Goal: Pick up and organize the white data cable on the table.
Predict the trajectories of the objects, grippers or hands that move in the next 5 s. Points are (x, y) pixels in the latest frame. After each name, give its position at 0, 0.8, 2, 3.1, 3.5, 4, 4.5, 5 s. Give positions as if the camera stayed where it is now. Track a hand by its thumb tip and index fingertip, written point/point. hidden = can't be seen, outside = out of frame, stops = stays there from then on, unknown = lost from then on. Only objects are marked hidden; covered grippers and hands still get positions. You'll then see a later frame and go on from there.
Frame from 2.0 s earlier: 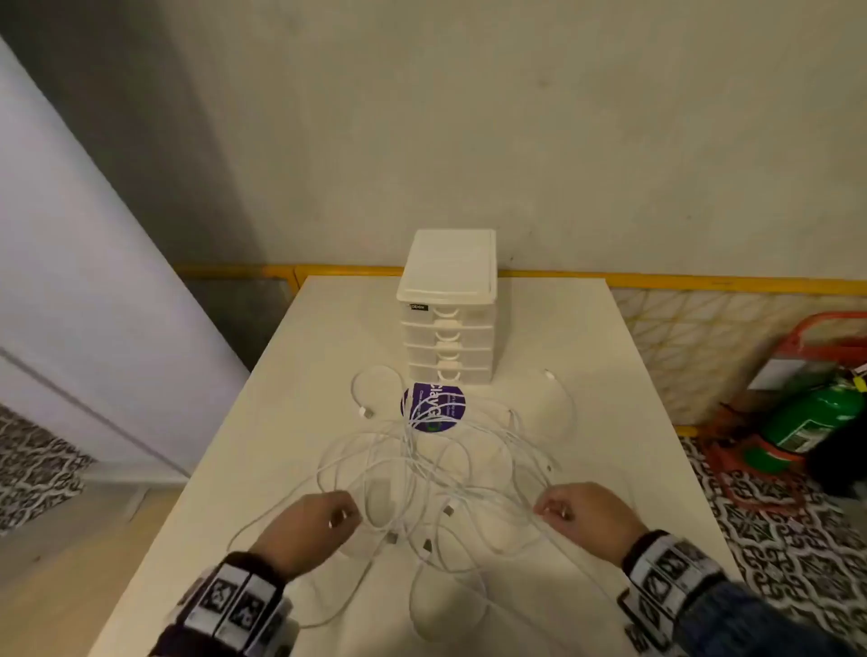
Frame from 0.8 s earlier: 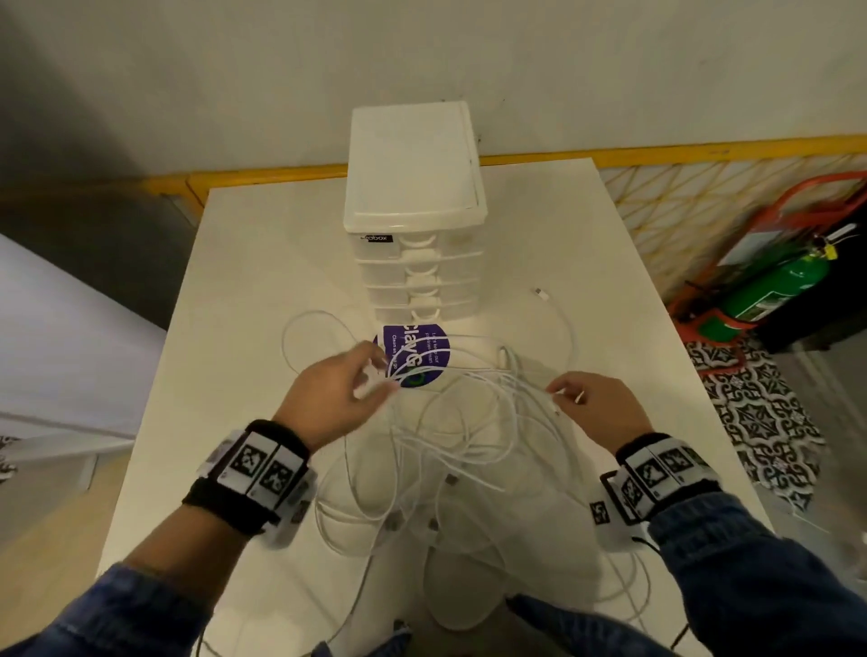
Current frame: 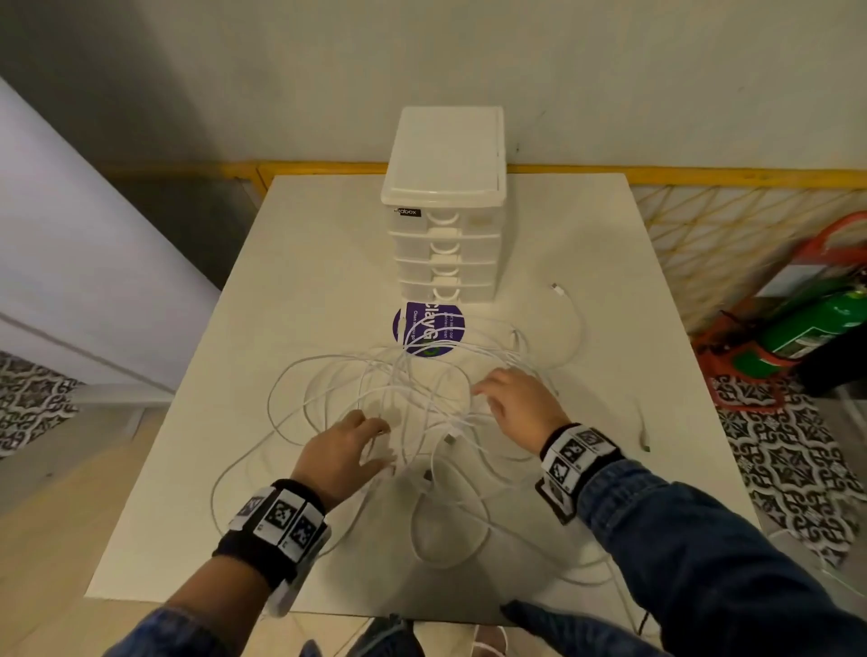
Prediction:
white data cable bunch: (420, 413) (408, 408) (416, 408) (419, 396) (407, 390) (427, 374) (460, 413) (455, 405)
left hand: (397, 457)/(389, 428) (366, 475)/(367, 466) (350, 512)/(335, 490) (378, 454)/(367, 449) (352, 316)/(347, 347) (399, 258)/(427, 278) (454, 313)/(462, 332) (442, 269)/(492, 298)
right hand: (496, 404)/(474, 397) (485, 348)/(478, 353) (402, 528)/(438, 501) (420, 424)/(428, 431) (463, 331)/(452, 338) (441, 321)/(423, 319) (452, 357)/(450, 360) (442, 343)/(436, 286)

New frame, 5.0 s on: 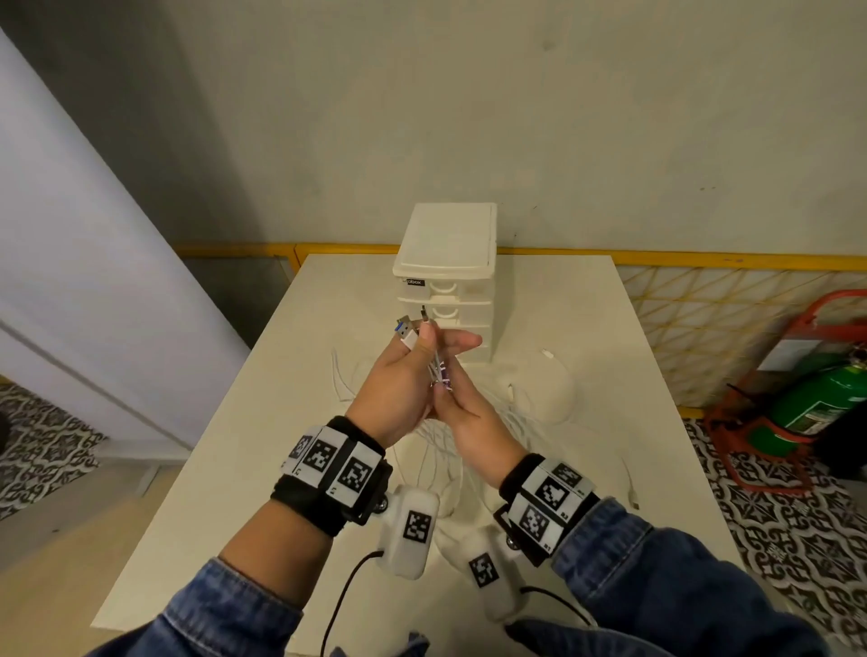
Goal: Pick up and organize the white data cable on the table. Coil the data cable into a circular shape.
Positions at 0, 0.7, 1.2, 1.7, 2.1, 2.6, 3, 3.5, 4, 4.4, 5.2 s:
white data cable bunch: (436, 427) (406, 406) (401, 407) (414, 399) (410, 389) (434, 387) (419, 350) (378, 362) (440, 349) (402, 312) (368, 329)
left hand: (429, 319)/(470, 343) (402, 325)/(389, 292) (413, 345)/(368, 392) (335, 257)/(327, 298) (417, 290)/(395, 329) (428, 331)/(422, 378) (368, 245)/(383, 269) (336, 235)/(353, 228) (413, 304)/(414, 362) (305, 214)/(334, 243) (288, 211)/(321, 218)
right hand: (430, 380)/(426, 333) (415, 359)/(406, 373) (394, 397)/(410, 379) (477, 408)/(490, 419) (422, 350)/(448, 284) (444, 318)/(434, 318) (423, 352)/(423, 360) (413, 404)/(397, 396) (463, 352)/(475, 357) (444, 431)/(459, 384) (399, 386)/(395, 389)

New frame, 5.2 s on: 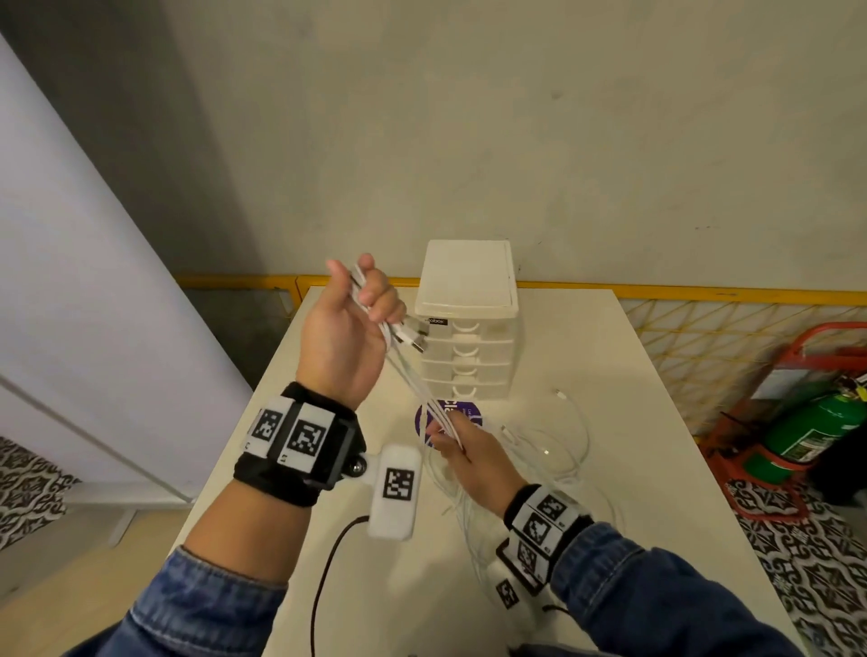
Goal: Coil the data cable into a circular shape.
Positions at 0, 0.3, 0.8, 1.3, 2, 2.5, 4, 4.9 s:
white data cable bunch: (410, 377) (388, 414) (468, 402) (445, 364) (395, 345) (400, 367) (445, 402) (456, 401)
left hand: (337, 258)/(375, 267) (353, 302)/(359, 283) (467, 385)/(443, 413) (397, 272)/(431, 304) (332, 273)/(367, 274) (419, 331)/(426, 329) (444, 337)/(420, 363) (474, 353)/(447, 382)
right hand: (434, 434)/(429, 436) (429, 459)/(411, 447) (468, 398)/(461, 394) (456, 422)/(452, 419) (472, 422)/(459, 418) (430, 431)/(421, 430) (472, 437)/(461, 411) (458, 400)/(471, 335)

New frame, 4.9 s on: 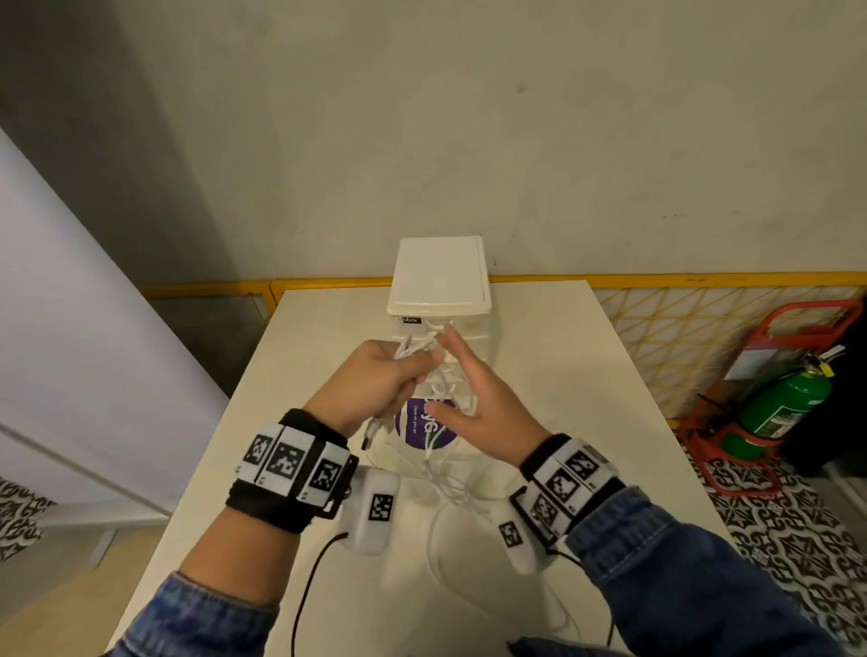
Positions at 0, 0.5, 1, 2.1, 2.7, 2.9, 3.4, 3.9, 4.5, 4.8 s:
white data cable bunch: (427, 400) (435, 374) (393, 359) (434, 430) (420, 421) (418, 417) (437, 407) (446, 401) (430, 397) (431, 394)
left hand: (442, 350)/(415, 381) (426, 370)/(415, 427) (341, 286)/(383, 302) (449, 374)/(435, 413) (404, 410)/(381, 421) (395, 383)/(378, 394) (439, 387)/(411, 387) (412, 367)/(394, 383) (394, 361)/(356, 388) (403, 360)/(360, 378)
right hand: (430, 398)/(441, 333) (455, 352)/(442, 345) (432, 417)/(429, 431) (418, 448)/(426, 430) (538, 398)/(533, 403) (562, 405)/(557, 412) (477, 387)/(483, 353) (485, 380)/(472, 385) (532, 398)/(525, 399) (499, 409)/(498, 377)

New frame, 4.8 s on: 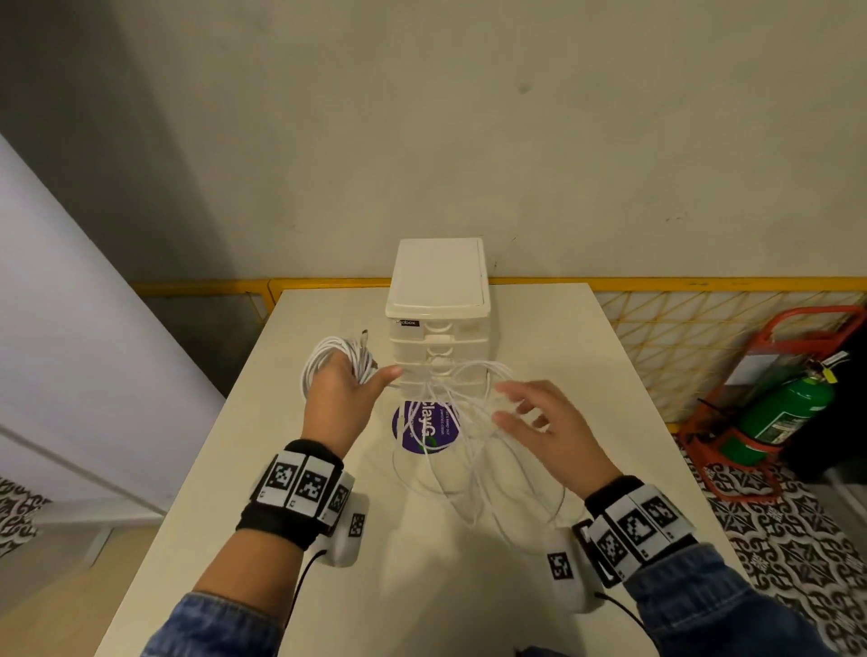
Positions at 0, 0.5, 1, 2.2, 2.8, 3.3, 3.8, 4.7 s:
white data cable bunch: (427, 400) (423, 392) (410, 398) (407, 405) (417, 405) (419, 402) (422, 421) (426, 432)
left hand: (399, 365)/(355, 382) (408, 372)/(365, 385) (401, 385)/(351, 392) (382, 396)/(332, 400) (407, 366)/(357, 383) (429, 384)/(400, 388) (441, 420)/(425, 439) (439, 420)/(419, 446)
right hand: (497, 417)/(496, 383) (503, 401)/(474, 388) (474, 374)/(469, 371) (469, 381)/(465, 379) (454, 406)/(452, 369) (439, 415)/(447, 415) (440, 387)/(425, 375) (429, 431)/(427, 366)

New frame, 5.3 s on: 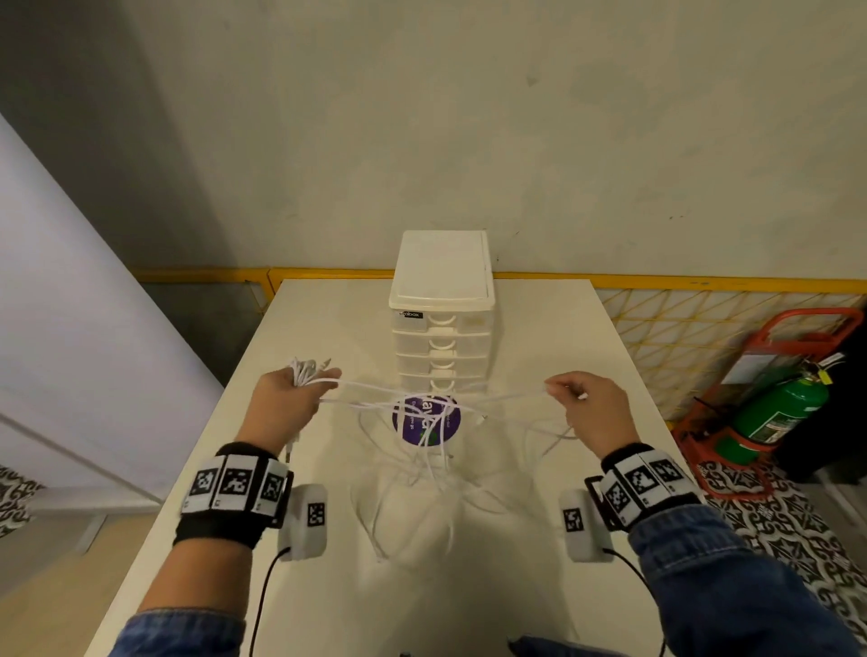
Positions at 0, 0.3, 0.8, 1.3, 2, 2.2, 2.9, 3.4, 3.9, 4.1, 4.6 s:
white data cable bunch: (413, 427) (417, 431) (400, 430) (393, 426) (381, 434) (389, 434) (402, 402) (404, 413) (422, 425) stops
left hand: (338, 375)/(333, 381) (354, 373)/(355, 378) (371, 360)/(365, 381) (277, 346)/(287, 363) (338, 345)/(334, 376) (319, 348)/(328, 368) (388, 338)/(395, 352) (325, 334)/(330, 349) (372, 393)/(359, 420) (382, 369)/(379, 409) (397, 349)/(411, 409)
right hand: (549, 384)/(544, 382) (554, 415)/(554, 393) (442, 474)/(434, 458) (597, 462)/(599, 463) (425, 482)/(402, 480) (456, 447)/(451, 449) (419, 420)/(421, 381) (500, 408)/(485, 390) (512, 417)/(492, 403) (464, 443)/(468, 413) (446, 418)/(440, 407)

